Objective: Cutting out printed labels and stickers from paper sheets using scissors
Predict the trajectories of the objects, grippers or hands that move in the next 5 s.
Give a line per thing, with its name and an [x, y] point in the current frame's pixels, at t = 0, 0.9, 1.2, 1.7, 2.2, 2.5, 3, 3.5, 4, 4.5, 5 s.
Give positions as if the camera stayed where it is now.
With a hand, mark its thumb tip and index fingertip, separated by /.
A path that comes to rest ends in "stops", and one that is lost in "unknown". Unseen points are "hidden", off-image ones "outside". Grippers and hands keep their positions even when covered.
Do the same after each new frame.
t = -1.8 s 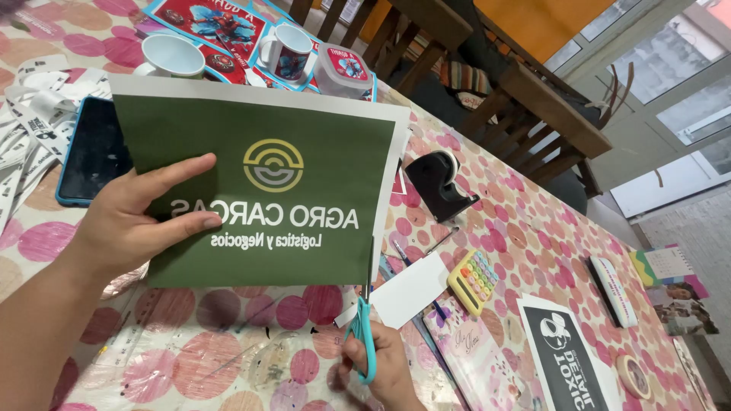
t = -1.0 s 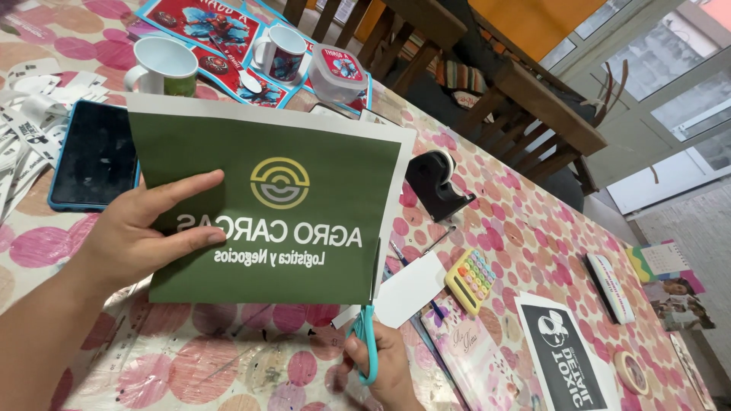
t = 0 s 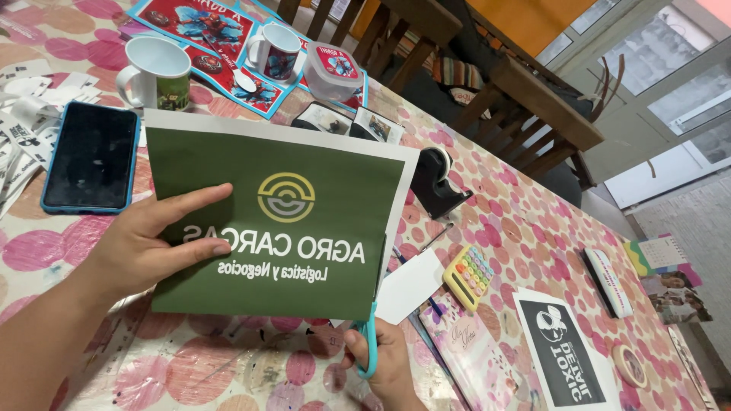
green Agro Cargas printed sheet: [276, 220] [286, 239] [290, 251] [292, 252] [294, 262] [294, 262] [297, 271] [301, 278] [300, 274] [288, 346] [323, 287]
turquoise-handled scissors: [371, 316] [378, 317] [383, 327] [383, 331] [389, 313] [390, 313] [394, 313] [399, 310] [403, 289] [405, 289] [442, 287]
left hand: [222, 251]/[228, 191] [232, 263]/[242, 205] [237, 271]/[253, 216] [239, 274]/[254, 218] [241, 280]/[258, 227] [241, 281]/[258, 226] [244, 289]/[265, 234] [249, 294]/[271, 239] [250, 289]/[271, 237] [267, 331]/[303, 296] [243, 271]/[263, 187]
right hand: [346, 332]/[348, 346] [353, 334]/[346, 336] [359, 346]/[347, 337] [363, 351]/[347, 329] [354, 327]/[351, 311] [353, 332]/[350, 308] [357, 332]/[355, 311] [355, 327]/[359, 309] [369, 307]/[363, 298] [365, 314]/[384, 278] [393, 288]/[422, 270]

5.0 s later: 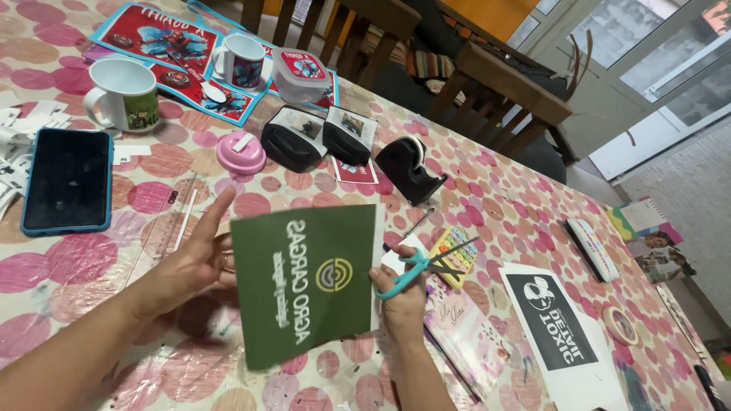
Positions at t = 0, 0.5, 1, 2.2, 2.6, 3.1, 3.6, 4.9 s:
green Agro Cargas printed sheet: [306, 280] [308, 256] [217, 173] [227, 190] [226, 189] [222, 189] [220, 188] [257, 240]
turquoise-handled scissors: [419, 266] [424, 280] [344, 284] [334, 302] [333, 302] [332, 302] [333, 302] [349, 308]
left hand: [215, 266]/[232, 190] [266, 299]/[284, 274] [189, 228]/[191, 185] [197, 241]/[200, 197] [197, 242]/[198, 198] [194, 242]/[195, 197] [192, 242]/[192, 198] [215, 264]/[223, 218]
right hand: [373, 272]/[399, 252] [375, 274]/[405, 256] [334, 312]/[326, 316] [325, 335]/[320, 341] [323, 335]/[319, 341] [318, 332]/[320, 344] [315, 332]/[324, 344] [329, 327]/[332, 337]

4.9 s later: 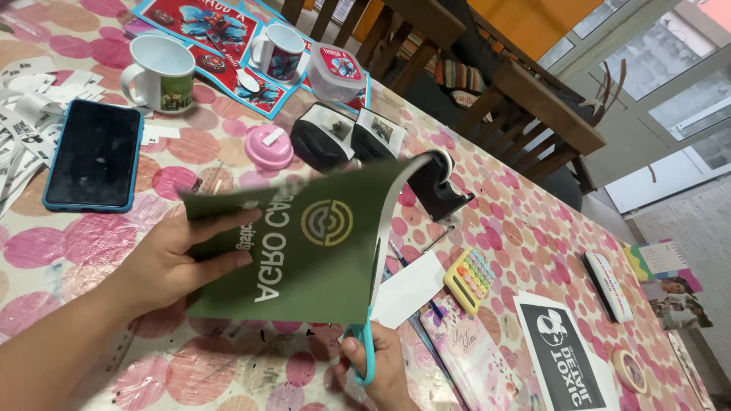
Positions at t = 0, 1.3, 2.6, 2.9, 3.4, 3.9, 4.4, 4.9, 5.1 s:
green Agro Cargas printed sheet: [288, 242] [298, 232] [309, 262] [309, 261] [311, 274] [311, 276] [312, 282] [315, 282] [312, 274]
turquoise-handled scissors: [368, 322] [374, 337] [381, 318] [379, 317] [386, 306] [388, 306] [391, 305] [393, 300] [393, 281]
left hand: [243, 262]/[257, 215] [252, 273]/[269, 225] [260, 293]/[281, 244] [260, 290]/[282, 243] [264, 301]/[289, 255] [265, 304]/[290, 257] [266, 307]/[292, 263] [270, 308]/[295, 262] [270, 300]/[293, 253]
right hand: [346, 340]/[345, 350] [342, 340]/[337, 350] [346, 335]/[344, 311] [347, 332]/[344, 313] [351, 327]/[355, 309] [353, 327]/[354, 312] [358, 325]/[359, 310] [364, 322]/[362, 309] [382, 318]/[384, 327]

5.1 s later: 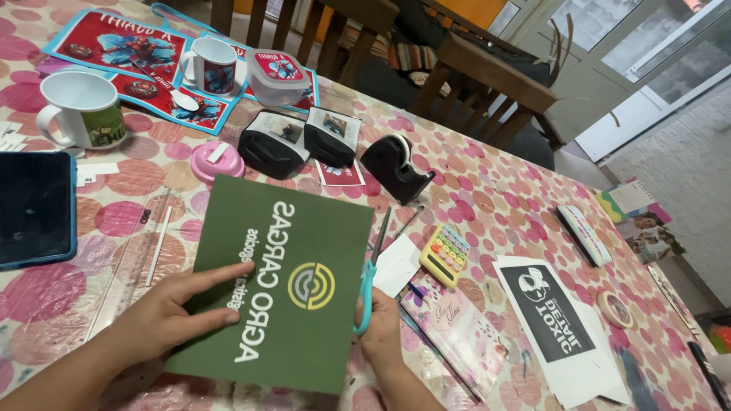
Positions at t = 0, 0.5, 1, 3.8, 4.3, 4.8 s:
green Agro Cargas printed sheet: [274, 283] [205, 209] [212, 213] hidden hidden [143, 128]
turquoise-handled scissors: [369, 272] [480, 284] [480, 321] stops
white paper offcuts: [395, 266] [395, 266] [375, 281] [450, 211] stops
blank white pad with rounded corners: [597, 340] [597, 340] [597, 340] [597, 333] [701, 336] [438, 344]
left hand: [234, 317]/[252, 266] [182, 257]/[180, 206] [186, 257]/[188, 208] unknown
right hand: [358, 311]/[360, 319] [479, 311]/[496, 330] [391, 314]/[356, 269] [593, 361]/[632, 377] [728, 356]/[730, 353] [530, 297]/[536, 290]

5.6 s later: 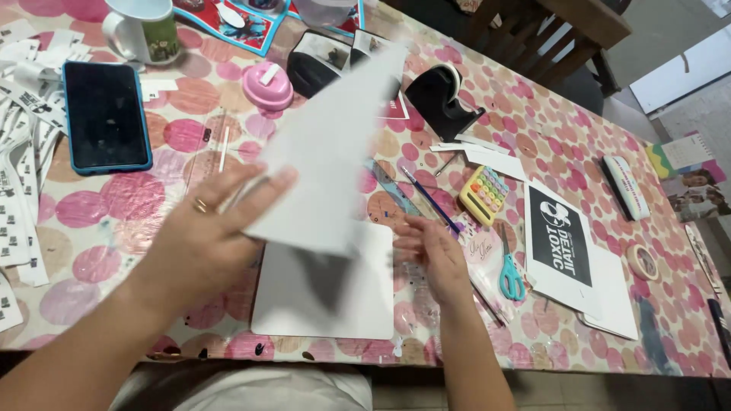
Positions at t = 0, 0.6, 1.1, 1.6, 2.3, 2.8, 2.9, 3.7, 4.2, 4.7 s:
green Agro Cargas printed sheet: [326, 166] [331, 269] [327, 275] [327, 276] [329, 279] [328, 276] [329, 275] [329, 262] stops
left hand: [267, 223]/[275, 213] [308, 337]/[336, 317] [301, 310]/[318, 259] [305, 305]/[321, 251] [303, 301]/[321, 245] [301, 299]/[320, 244] [300, 299]/[320, 243] [305, 289]/[324, 238] [303, 289]/[323, 234] [302, 288]/[323, 231]
right hand: [428, 227]/[406, 222] [392, 295]/[398, 271] [390, 300]/[396, 279] [391, 305]/[396, 284] [390, 308]/[397, 290] [389, 304]/[396, 288] [389, 303]/[396, 287] [366, 279]/[384, 229] stops

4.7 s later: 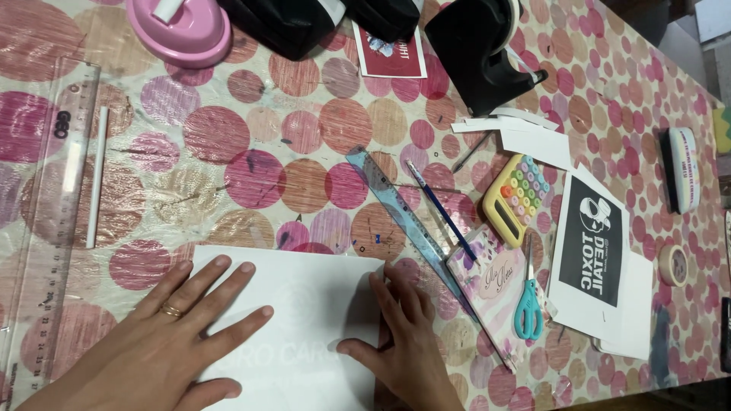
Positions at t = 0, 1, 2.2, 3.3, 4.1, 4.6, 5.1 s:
right hand: [339, 347]/[374, 278] [350, 345]/[403, 268] [379, 399]/[387, 367] [369, 396]/[378, 361] [349, 329]/[375, 276] stops

